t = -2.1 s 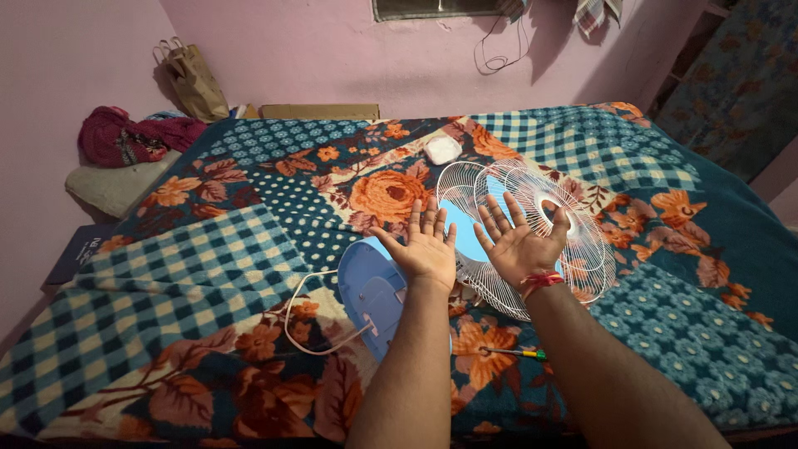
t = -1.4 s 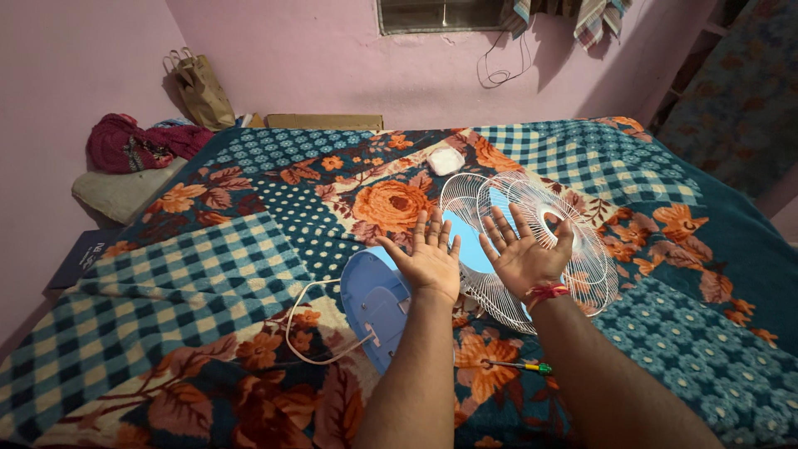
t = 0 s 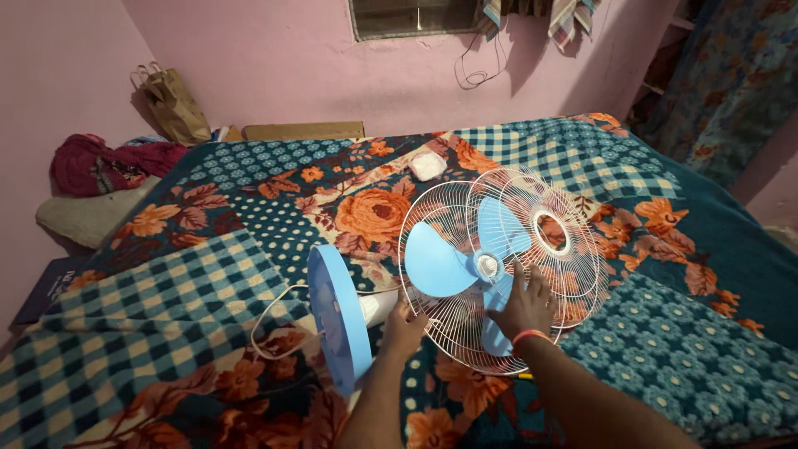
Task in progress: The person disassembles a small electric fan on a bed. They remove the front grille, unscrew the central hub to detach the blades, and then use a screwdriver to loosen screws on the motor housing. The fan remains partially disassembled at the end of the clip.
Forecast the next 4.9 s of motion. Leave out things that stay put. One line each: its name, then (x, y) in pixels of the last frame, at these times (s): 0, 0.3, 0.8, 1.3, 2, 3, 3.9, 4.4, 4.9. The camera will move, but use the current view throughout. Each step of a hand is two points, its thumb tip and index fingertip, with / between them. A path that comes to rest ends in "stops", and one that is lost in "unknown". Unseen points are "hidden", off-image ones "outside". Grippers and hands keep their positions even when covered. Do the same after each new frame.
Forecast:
blue and white table fan: (469, 273) (465, 275) (459, 273) (464, 278) (468, 273) (459, 272) (432, 288) stops
white wire front grille: (539, 244) (531, 248) (483, 253) (483, 268) (488, 268) (477, 268) (453, 286) (448, 284) (447, 286)
left hand: (426, 315)/(420, 291) (426, 319)/(413, 292) (419, 303)/(407, 283) (428, 296)/(395, 280) (430, 300)/(399, 264) (405, 279)/(378, 262) (380, 290)/(350, 279) (387, 292)/(341, 279) (391, 295)/(344, 281)
right hand: (486, 314)/(518, 264) (497, 309)/(516, 262) (463, 307)/(476, 268) (455, 358)/(455, 320) (554, 276)/(576, 286) (541, 290)/(536, 308) (530, 289)/(547, 298) (521, 291)/(545, 305) (519, 285)/(544, 295)

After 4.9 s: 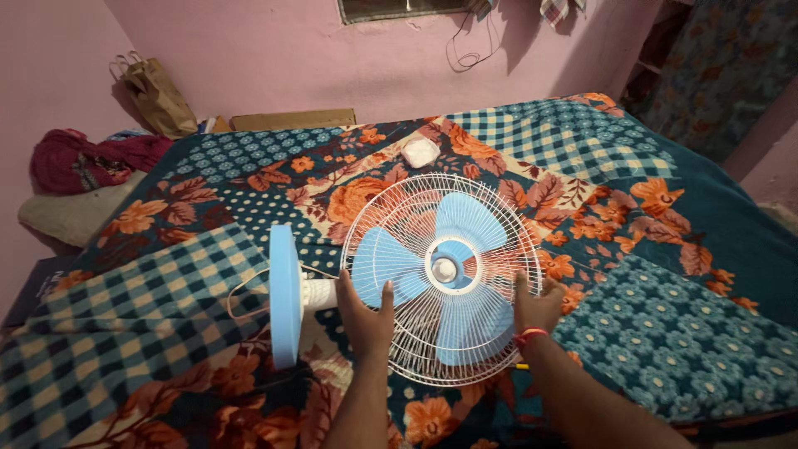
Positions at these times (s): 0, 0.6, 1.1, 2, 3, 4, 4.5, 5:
blue and white table fan: (426, 273) (430, 272) (429, 273) (428, 272) (426, 277) (445, 221) (437, 228) (406, 257)
white wire front grille: (446, 272) (449, 272) (447, 272) (444, 270) (445, 273) (456, 222) (445, 233) (414, 269)
left hand: (390, 284)/(342, 271) (382, 279)/(341, 271) (386, 282)/(341, 272) (385, 283)/(339, 272) (294, 295)/(311, 300) (388, 243)/(372, 243) (394, 294)/(379, 292) (378, 366)/(356, 360)
right hand: (521, 269)/(546, 278) (528, 269)/(548, 281) (525, 269)/(548, 281) (519, 269)/(544, 277) (523, 249)/(535, 272) (517, 270)/(511, 297) (502, 293)/(522, 308) (483, 268)/(526, 263)

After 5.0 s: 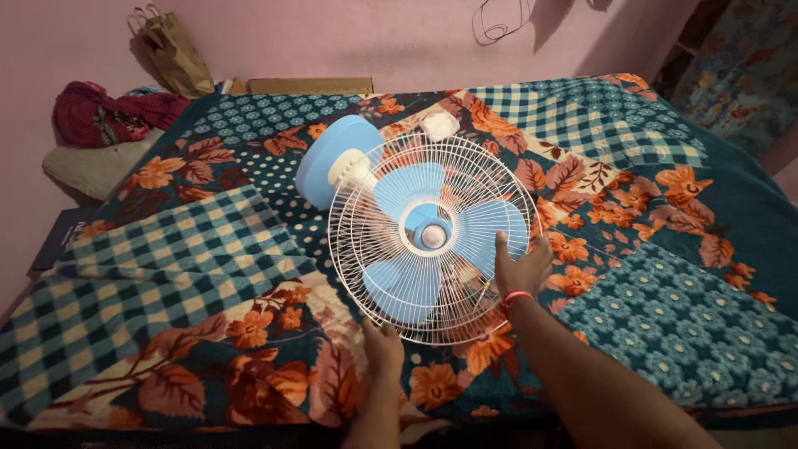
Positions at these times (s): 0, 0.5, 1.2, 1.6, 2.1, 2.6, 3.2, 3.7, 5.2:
white wire front grille: (430, 233) (434, 228) (432, 235) (435, 236) (361, 211) (220, 248) (234, 289) (225, 291) (225, 291)
left hand: (387, 324)/(366, 317) (361, 257)/(326, 258) (361, 250)/(331, 260) (361, 249)/(324, 271) (273, 244)/(242, 257) (108, 301)/(89, 319) (173, 322)/(125, 330) (321, 275)/(303, 254) (424, 308)/(420, 294)
right hand: (499, 237)/(543, 236) (507, 236)/(537, 241) (504, 231)/(528, 239) (504, 228)/(539, 242) (434, 199)/(473, 202) (278, 220)/(311, 204) (277, 280)/(308, 261) (352, 284)/(367, 256) (462, 260)/(447, 272)

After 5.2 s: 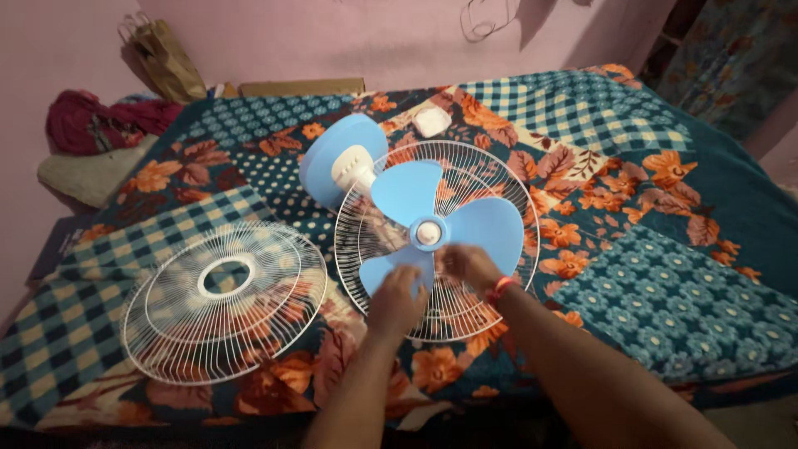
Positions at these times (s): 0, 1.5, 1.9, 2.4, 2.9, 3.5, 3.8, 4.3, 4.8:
left hand: (421, 285)/(417, 273) (425, 228)/(429, 219) (433, 225)/(421, 224) (428, 225)/(423, 224) (433, 226)/(423, 221) (437, 226)/(422, 222) (434, 223)/(420, 229) (436, 223)/(418, 231) (432, 232)/(418, 227)
right hand: (455, 242)/(441, 255) (438, 235)/(438, 213) (445, 242)/(451, 235) (436, 264)/(440, 278) (433, 276)/(435, 286) (427, 267)/(433, 292) (426, 271)/(432, 293) (420, 282)/(423, 292) (421, 274)/(429, 296)

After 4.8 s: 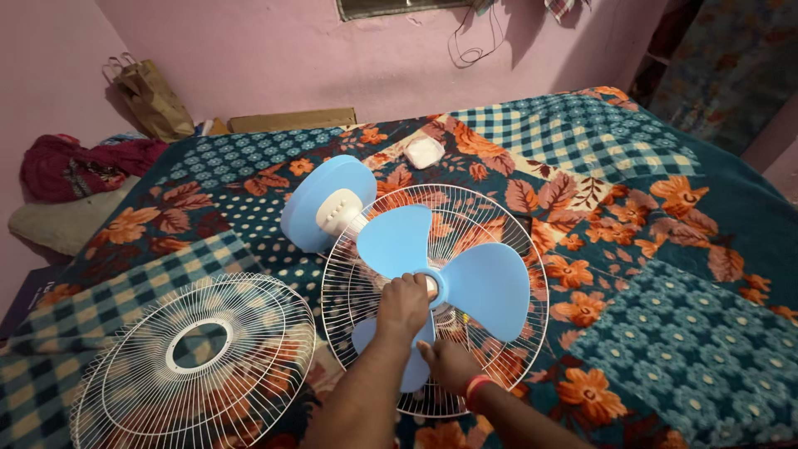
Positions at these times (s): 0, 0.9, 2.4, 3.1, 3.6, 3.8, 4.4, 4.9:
green-handled screwdriver: hidden hidden hidden hidden hidden (610, 260) (487, 275) (513, 287)
left hand: (431, 293)/(414, 286) (434, 290)/(427, 285) (424, 292)/(421, 281) (435, 290)/(418, 282) (433, 296)/(427, 276) (439, 294)/(425, 284) (431, 297)/(415, 287) (428, 299)/(418, 275)
right hand: (420, 345)/(432, 370) (449, 292)/(441, 270) (434, 292)/(432, 269) (552, 327)/(557, 325) (551, 308)/(555, 306) (603, 255)/(606, 259) (452, 278)/(446, 257) (466, 280)/(480, 277)

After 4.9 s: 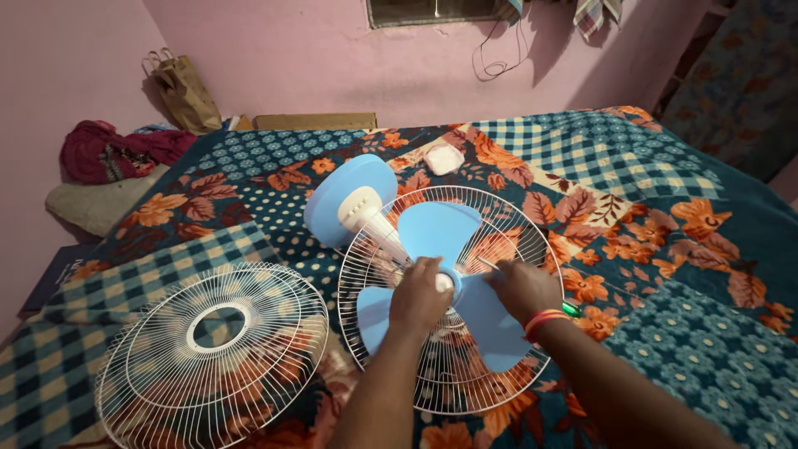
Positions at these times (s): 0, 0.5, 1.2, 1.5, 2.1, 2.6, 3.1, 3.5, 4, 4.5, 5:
green-handled screwdriver: (530, 287) (513, 287) (487, 300) (482, 305) (481, 306) (484, 302) (513, 283) (504, 275) stops
left hand: (445, 291)/(437, 268) (441, 290)/(450, 282) (443, 286)/(436, 284) (448, 278)/(434, 290) (448, 284)/(434, 282) (443, 287)/(443, 284) (447, 284)/(446, 280) (451, 283)/(444, 279) (447, 279)/(443, 276) stops
right hand: (485, 275)/(498, 274) (472, 285)/(487, 271) (464, 303)/(476, 315) (462, 311)/(472, 317) (459, 314)/(470, 320) (464, 311)/(476, 315) (479, 282)/(487, 283) (473, 275)/(476, 273) (473, 266)/(475, 254) (471, 268)/(469, 262) (470, 269)/(470, 264)

